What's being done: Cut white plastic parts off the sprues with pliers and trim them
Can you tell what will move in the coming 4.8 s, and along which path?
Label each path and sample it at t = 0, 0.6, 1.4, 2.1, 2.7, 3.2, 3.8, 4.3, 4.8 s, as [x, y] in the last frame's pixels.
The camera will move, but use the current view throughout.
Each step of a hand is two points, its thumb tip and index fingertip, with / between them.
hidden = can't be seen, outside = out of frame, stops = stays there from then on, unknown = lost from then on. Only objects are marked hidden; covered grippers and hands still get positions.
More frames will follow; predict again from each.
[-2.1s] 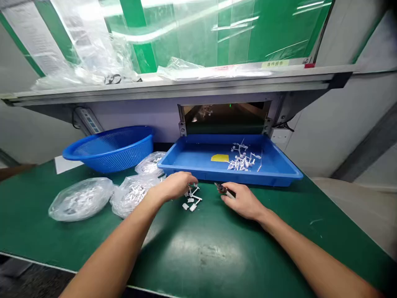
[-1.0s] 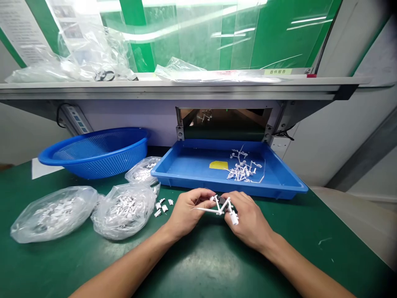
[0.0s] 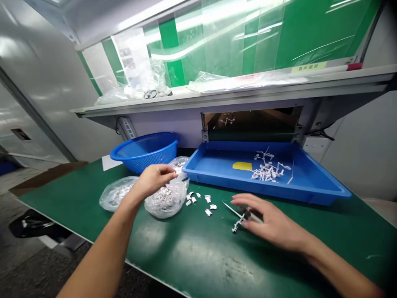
small cutting pliers: [251, 216] [252, 202] [252, 205] [251, 209] [241, 209] [301, 221] outside [248, 195] [248, 201]
white plastic sprue: [239, 219] [239, 197] [236, 186] [240, 191] [239, 206] hidden hidden hidden hidden
white plastic sprue: [228, 121] [228, 121] [228, 121] [228, 121] [228, 121] [228, 121] [227, 120] [225, 171] [235, 180]
left hand: [182, 174]/[178, 176] [247, 214]/[244, 215] [238, 204]/[239, 200] [238, 207]/[241, 204] [201, 188]/[199, 182] [216, 135]/[217, 136] [228, 131]/[229, 133] [230, 189]/[234, 190] [231, 195]/[239, 192]
right hand: [246, 220]/[235, 205] [248, 208]/[240, 202] [257, 211]/[250, 207] [256, 214]/[254, 214] [253, 213]/[242, 207] unknown

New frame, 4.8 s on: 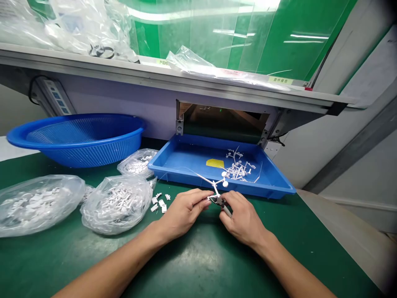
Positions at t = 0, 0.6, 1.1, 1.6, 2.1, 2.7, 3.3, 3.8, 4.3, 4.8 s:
small cutting pliers: [223, 205] [221, 209] [230, 196] [227, 195] [230, 196] [233, 194] [234, 192] [242, 185] [225, 204] [225, 206]
white plastic sprue: [214, 184] [214, 186] [208, 199] [208, 199] [201, 241] [226, 215] [223, 205] [220, 201] [222, 207] [223, 207]
left hand: [209, 201]/[217, 197] [210, 205]/[216, 201] [196, 208]/[192, 205] [197, 203]/[196, 205] [200, 203]/[195, 205] [224, 202]/[215, 210] [217, 204]/[219, 207] [211, 198]/[215, 194] [211, 200]/[218, 194] [212, 201]/[219, 195]
right hand: [226, 211]/[222, 206] [227, 215]/[225, 216] [228, 203]/[222, 194] [221, 206]/[218, 206] [224, 206]/[221, 203] [225, 204]/[224, 204] [225, 198]/[225, 200] [233, 192]/[228, 188] [226, 211]/[220, 204] [225, 211]/[219, 205]

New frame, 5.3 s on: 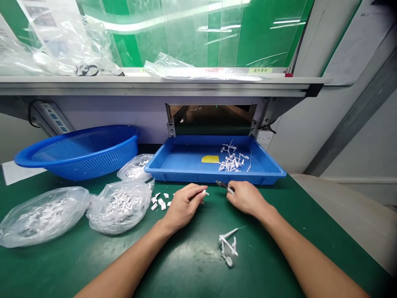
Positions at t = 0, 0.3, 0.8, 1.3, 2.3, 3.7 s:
small cutting pliers: [226, 187] [232, 186] [223, 189] [226, 187] [229, 182] [217, 199]
white plastic sprue: [228, 244] [228, 244] [228, 244] [241, 229] [204, 177] hidden
left hand: [204, 195]/[209, 191] [174, 182]/[178, 175] [160, 214]/[162, 209] [244, 239]/[236, 240] [209, 187]/[206, 188] [142, 159]/[139, 161]
right hand: [231, 194]/[232, 196] [235, 193]/[231, 191] [230, 197]/[228, 196] [228, 193]/[226, 190] [224, 189]/[220, 183] [224, 202]/[216, 196]

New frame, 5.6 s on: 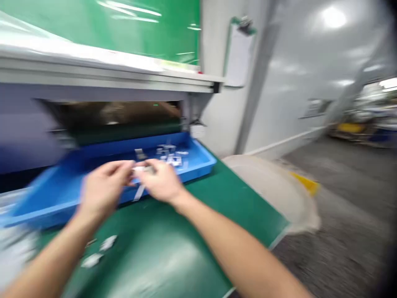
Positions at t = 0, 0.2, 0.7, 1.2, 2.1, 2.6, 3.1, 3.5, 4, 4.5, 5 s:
small cutting pliers: [145, 162] [139, 168] [120, 187] [136, 174] [114, 215] [121, 216] [121, 219] [127, 225] [122, 236] [122, 242] [108, 205]
white plastic sprue: [140, 178] [118, 194] [117, 216] [102, 205] [85, 207] [82, 205] [95, 207] [102, 216] [120, 231] [124, 226] [105, 212]
left hand: [127, 168]/[126, 171] [94, 201]/[94, 198] [82, 238]/[102, 222] [90, 228]/[89, 228] [81, 229]/[95, 220] [73, 229]/[85, 215] [84, 232]/[97, 219] [89, 237]/[103, 228] outside outside [95, 235]/[96, 224]
right hand: [124, 175]/[125, 175] [122, 182]/[119, 180] [109, 207]/[108, 206] [120, 202]/[119, 199] [112, 222]/[103, 219] [126, 221]/[116, 217] [126, 225]/[121, 225] [135, 232]/[132, 236] [131, 238]/[122, 239] [136, 239]/[131, 244] [101, 234]/[90, 210]

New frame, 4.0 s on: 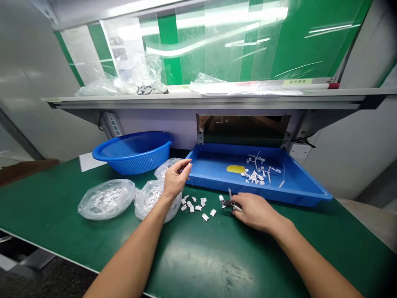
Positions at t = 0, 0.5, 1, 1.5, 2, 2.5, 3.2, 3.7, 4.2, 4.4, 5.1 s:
small cutting pliers: [233, 206] [231, 210] [237, 181] [220, 219] [231, 193] [231, 194] [239, 192] [228, 216] [224, 196] [225, 205] [219, 211]
white plastic sprue: [226, 201] [228, 200] [228, 185] [216, 174] [229, 196] [229, 196] [230, 236] [224, 228] [210, 200] [203, 193] [207, 196]
left hand: [193, 166]/[193, 162] [181, 164]/[179, 159] [228, 195]/[226, 190] [207, 173]/[207, 173] [220, 182]/[218, 186] [221, 184]/[220, 188] [207, 173]/[204, 175] [173, 199]/[173, 205] [219, 218]/[219, 218] [209, 213]/[209, 204] [209, 215]/[212, 205]
right hand: [238, 211]/[233, 208] [240, 214]/[237, 216] [233, 198]/[225, 179] [225, 220]/[212, 208] [236, 200]/[230, 195] [235, 200]/[230, 195] [243, 199]/[239, 199] [234, 230]/[230, 230] [222, 204]/[220, 206] [226, 211]/[221, 206] [226, 217]/[220, 214]

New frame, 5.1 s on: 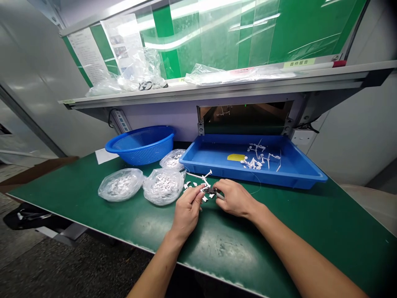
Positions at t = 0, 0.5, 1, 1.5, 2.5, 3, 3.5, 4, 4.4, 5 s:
small cutting pliers: [215, 192] [215, 194] [229, 180] [208, 178] [396, 199] [274, 160] [249, 186] [249, 188] [247, 189] [259, 185]
white plastic sprue: [203, 179] [205, 182] [212, 180] [206, 178] hidden hidden hidden hidden hidden hidden
white plastic sprue: hidden hidden hidden hidden [253, 155] [260, 154] [231, 165] [234, 168] [235, 170] [238, 174]
left hand: [204, 194]/[207, 186] [205, 197]/[209, 189] [211, 201]/[213, 191] [197, 185]/[198, 189] [256, 155]/[250, 159] [255, 154]/[256, 158] [230, 175]/[233, 173] [233, 179]/[236, 177] [234, 181]/[237, 180] [229, 174]/[233, 173]
right hand: [221, 197]/[216, 195] [222, 200]/[220, 201] [237, 186]/[233, 186] [210, 185]/[206, 169] [383, 204]/[385, 187] [265, 163]/[263, 151] [250, 189]/[246, 188] [248, 191]/[243, 187] [249, 193]/[245, 189] [255, 192]/[252, 194]

